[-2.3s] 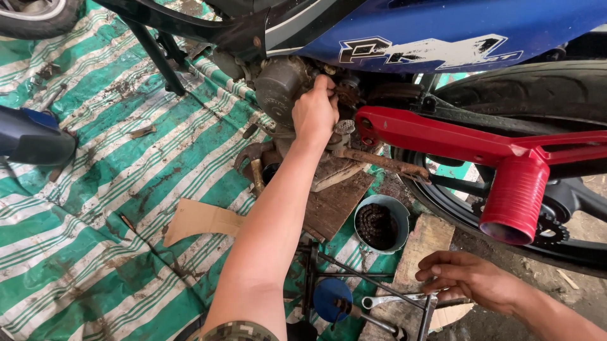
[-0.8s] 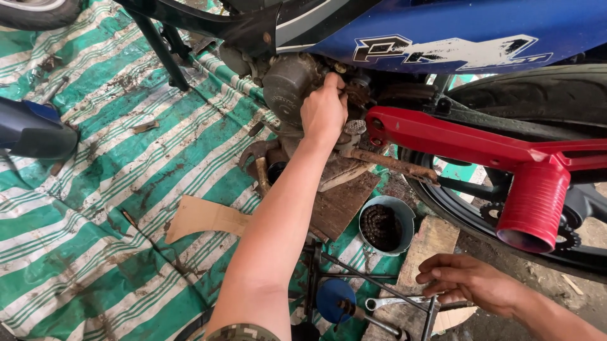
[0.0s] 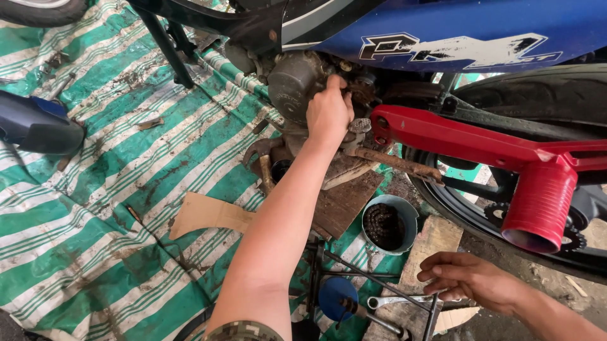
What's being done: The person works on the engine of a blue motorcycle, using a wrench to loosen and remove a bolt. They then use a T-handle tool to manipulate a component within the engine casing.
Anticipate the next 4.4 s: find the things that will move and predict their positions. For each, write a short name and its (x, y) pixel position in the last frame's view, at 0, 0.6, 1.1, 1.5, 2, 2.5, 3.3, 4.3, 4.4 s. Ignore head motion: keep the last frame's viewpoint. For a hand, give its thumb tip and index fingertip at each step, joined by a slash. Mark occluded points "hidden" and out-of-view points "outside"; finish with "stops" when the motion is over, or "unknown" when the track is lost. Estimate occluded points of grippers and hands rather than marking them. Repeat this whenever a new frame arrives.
small metal bolt: (344, 89) (344, 88) hidden hidden hidden (342, 88) (348, 90) (330, 188) (341, 177)
left hand: (345, 98)/(341, 87) (342, 96)/(339, 83) (338, 94)/(337, 81) (345, 95)/(342, 80) (339, 95)/(335, 84) (343, 94)/(334, 83) (349, 92)/(342, 85) (326, 199)/(332, 190) (336, 193)/(340, 179)
right hand: (437, 268)/(423, 268) (438, 272)/(425, 270) (439, 273)/(426, 271) (437, 273)/(424, 270) (439, 274)/(424, 272) (437, 267)/(423, 266) (434, 273)/(420, 272) (412, 286)/(400, 286) (412, 287)/(400, 287)

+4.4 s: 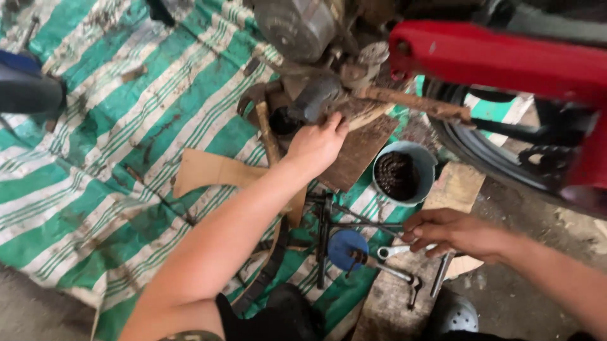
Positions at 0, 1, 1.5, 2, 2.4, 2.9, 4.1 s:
left hand: (337, 136)/(341, 120) (341, 27)/(341, 5) (377, 20)/(365, 17) (370, 21)/(362, 15) (372, 19)/(360, 18) (372, 20)/(362, 17) (384, 17)/(362, 19)
right hand: (417, 230)/(405, 231) (424, 219)/(412, 218) (436, 226)/(425, 224) (440, 229)/(429, 230) (443, 228)/(430, 229) (436, 228)/(426, 228) (446, 232)/(432, 233)

